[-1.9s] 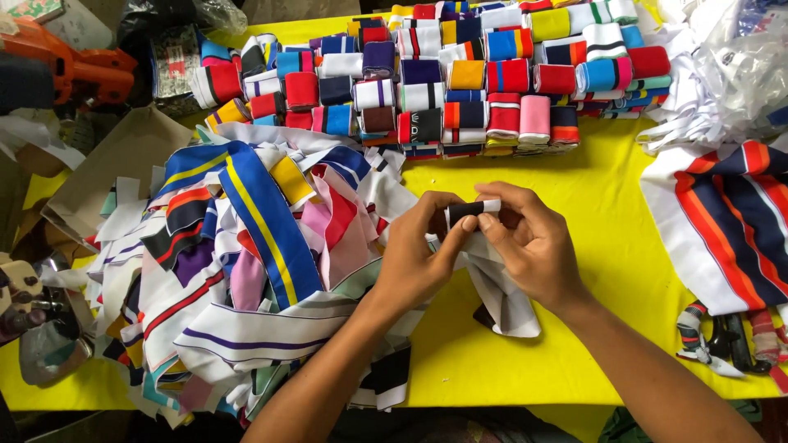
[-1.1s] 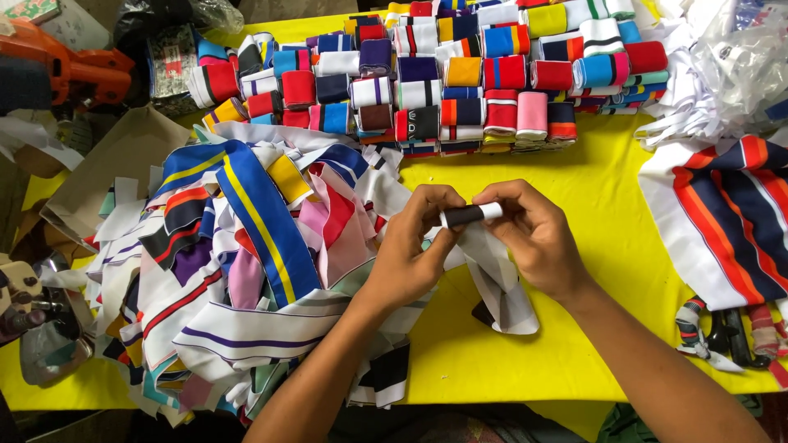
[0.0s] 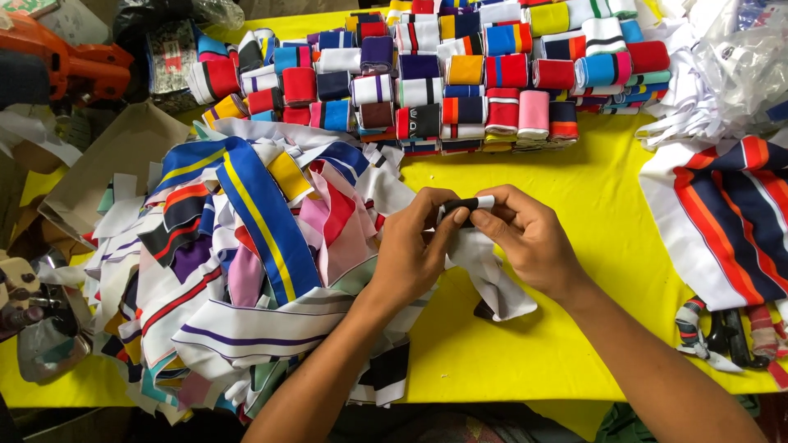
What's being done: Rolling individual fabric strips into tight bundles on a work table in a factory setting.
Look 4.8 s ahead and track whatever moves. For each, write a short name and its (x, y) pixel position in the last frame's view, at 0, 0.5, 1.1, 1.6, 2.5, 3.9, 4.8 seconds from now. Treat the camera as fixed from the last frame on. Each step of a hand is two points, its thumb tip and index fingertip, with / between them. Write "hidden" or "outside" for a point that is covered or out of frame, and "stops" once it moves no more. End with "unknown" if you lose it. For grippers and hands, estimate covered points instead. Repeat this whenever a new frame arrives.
black and white fabric strip: (468, 206) (470, 212) (472, 209) (467, 213) (514, 189) (556, 179) (506, 181)
left hand: (459, 211)/(458, 201) (462, 210)/(464, 203) (457, 219)/(462, 203) (468, 217)/(464, 209) (494, 276)/(480, 276) (477, 257)/(480, 240) (456, 236)/(456, 197)
right hand: (480, 217)/(472, 206) (484, 214)/(475, 211) (489, 214)/(482, 200) (493, 216)/(478, 195) (540, 186)/(537, 178) (585, 157)/(579, 162) (528, 177)/(531, 166)

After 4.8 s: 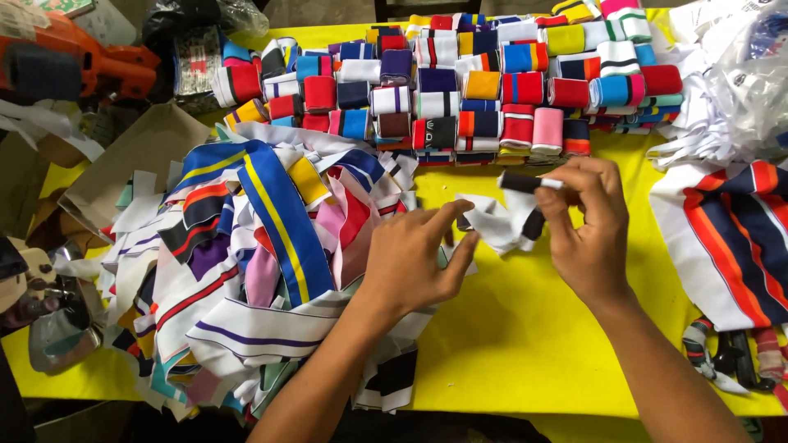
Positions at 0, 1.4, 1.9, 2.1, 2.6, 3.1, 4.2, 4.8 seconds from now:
black and white fabric strip: (522, 191) (490, 217) (484, 217) (477, 214) (477, 218) (483, 223) (480, 218) (482, 216)
left hand: (471, 242)/(473, 205) (476, 228)/(486, 221) (477, 229)/(482, 212) (471, 226)/(475, 210) (471, 227)/(475, 213) (462, 222)/(477, 205) (471, 228)/(472, 211) (472, 229)/(472, 211)
right hand: (543, 188)/(546, 178) (505, 232)/(489, 203) (497, 226)/(486, 221) (493, 228)/(485, 212) (490, 231)/(481, 219) (506, 227)/(500, 212) (500, 228)/(492, 219) (498, 228)/(491, 219)

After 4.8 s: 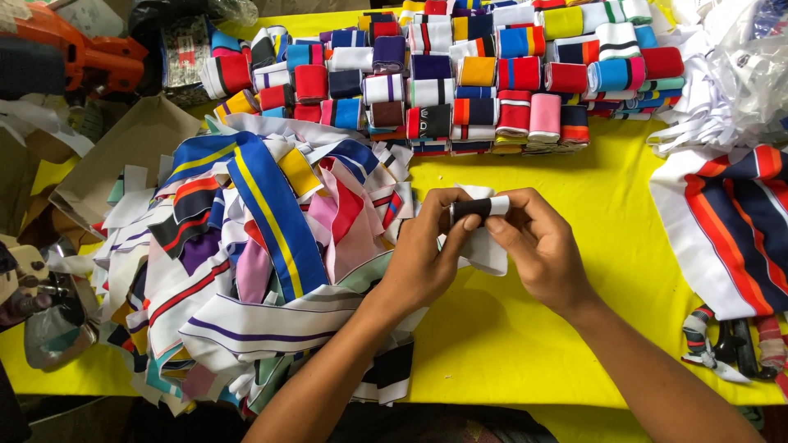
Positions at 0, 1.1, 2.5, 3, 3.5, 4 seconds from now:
black and white fabric strip: (478, 209) (482, 220) (479, 207) (532, 187) (551, 165) (490, 220)
left hand: (467, 222)/(467, 203) (468, 215)/(468, 202) (465, 220)/(466, 196) (487, 245)/(477, 230) (528, 299)/(505, 273) (479, 234)/(473, 194)
right hand: (494, 221)/(486, 212) (513, 225)/(488, 198) (499, 221)/(494, 203) (554, 187)/(564, 171) (570, 170)/(580, 160) (530, 233)/(512, 210)

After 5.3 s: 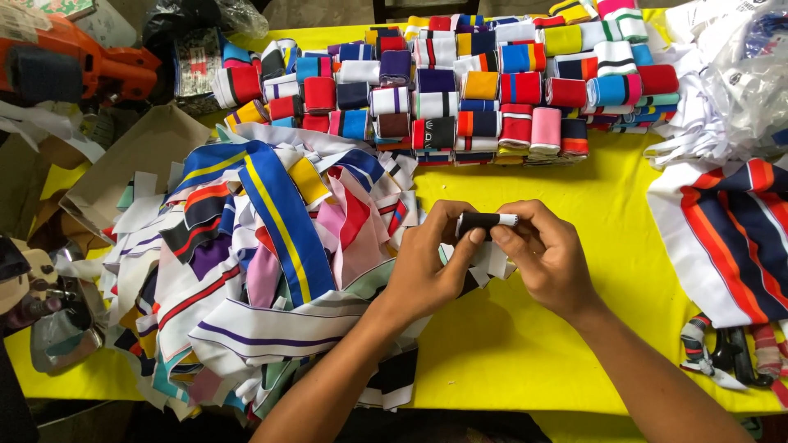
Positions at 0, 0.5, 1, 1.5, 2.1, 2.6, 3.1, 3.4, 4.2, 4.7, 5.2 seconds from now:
left hand: (476, 232)/(474, 213) (472, 230)/(480, 207) (478, 231)/(478, 216) (474, 233)/(478, 220) (474, 230)/(476, 213) (456, 239)/(480, 220) (475, 230)/(471, 214) (475, 232)/(475, 222) stops
right hand: (503, 233)/(496, 224) (500, 239)/(496, 220) (517, 240)/(495, 218) (498, 231)/(489, 227) (495, 233)/(484, 226) (509, 234)/(496, 216) (500, 234)/(492, 212) (494, 236)/(485, 222) (494, 237)/(476, 223) (501, 241)/(489, 225) (502, 240)/(496, 218)

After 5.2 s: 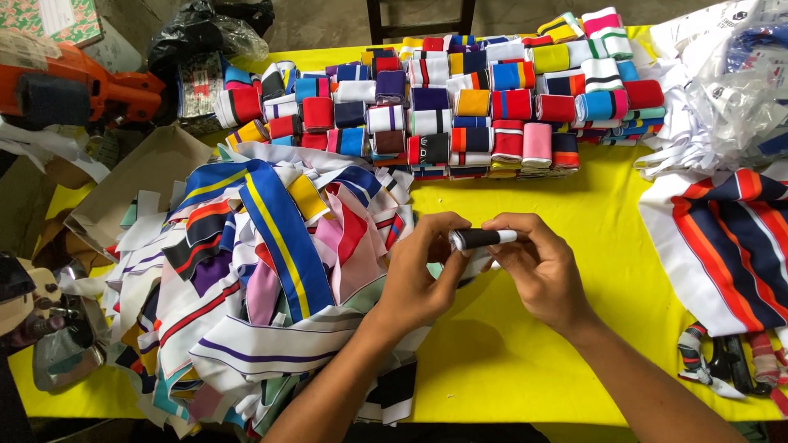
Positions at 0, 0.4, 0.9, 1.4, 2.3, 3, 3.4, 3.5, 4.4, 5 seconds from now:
black and white fabric strip: (481, 239) (518, 222) (538, 209) (549, 207) (485, 241) (475, 242) (472, 236) (472, 237) (475, 232) (479, 235)
left hand: (466, 247)/(465, 221) (476, 260)/(472, 239) (473, 259)/(461, 260) (489, 285)/(475, 275) (477, 258)/(461, 228) (444, 234)/(467, 219) (469, 244)/(464, 210) (471, 244)/(465, 213) (461, 242)/(460, 227) (453, 240)/(462, 206)
right hand: (495, 249)/(489, 228) (536, 221)/(537, 201) (557, 212)/(565, 195) (561, 208)/(571, 192) (503, 244)/(498, 222) (506, 245)/(496, 228) (493, 239)/(485, 227) (491, 241)/(484, 229) (492, 244)/(486, 225) (500, 243)/(491, 225)

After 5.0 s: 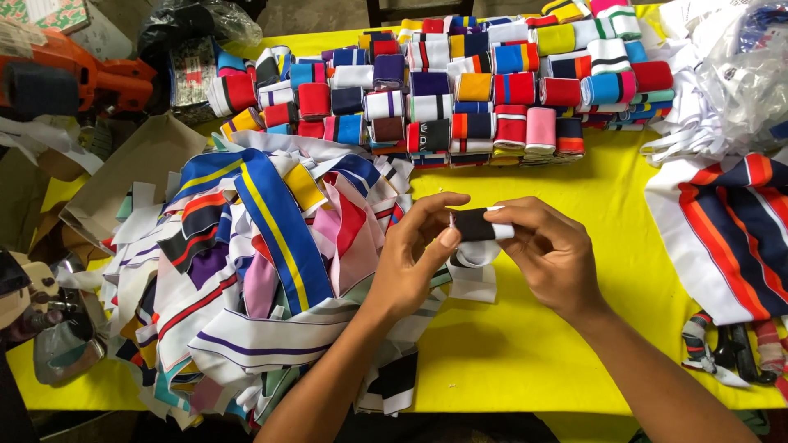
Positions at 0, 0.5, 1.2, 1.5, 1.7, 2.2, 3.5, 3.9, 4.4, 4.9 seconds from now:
black and white fabric strip: (480, 226) (481, 227) (480, 232) (537, 186) (525, 196) (476, 231) (465, 226) (468, 225) (472, 225) (467, 229)
left hand: (453, 233)/(462, 197) (470, 239)/(466, 202) (473, 244)/(471, 215) (483, 253)/(475, 246) (491, 271)/(479, 276) (470, 247)/(471, 224) (466, 235)/(467, 216) (467, 236)/(466, 217) (460, 238)/(466, 213) (467, 238)/(468, 204)
right hand: (501, 235)/(492, 216) (497, 235)/(496, 216) (498, 238)/(494, 224) (554, 202)/(561, 188) (547, 207)/(553, 192) (495, 245)/(489, 223) (483, 239)/(468, 206) (493, 237)/(487, 223) (494, 236)/(488, 216) (489, 232)/(480, 213)

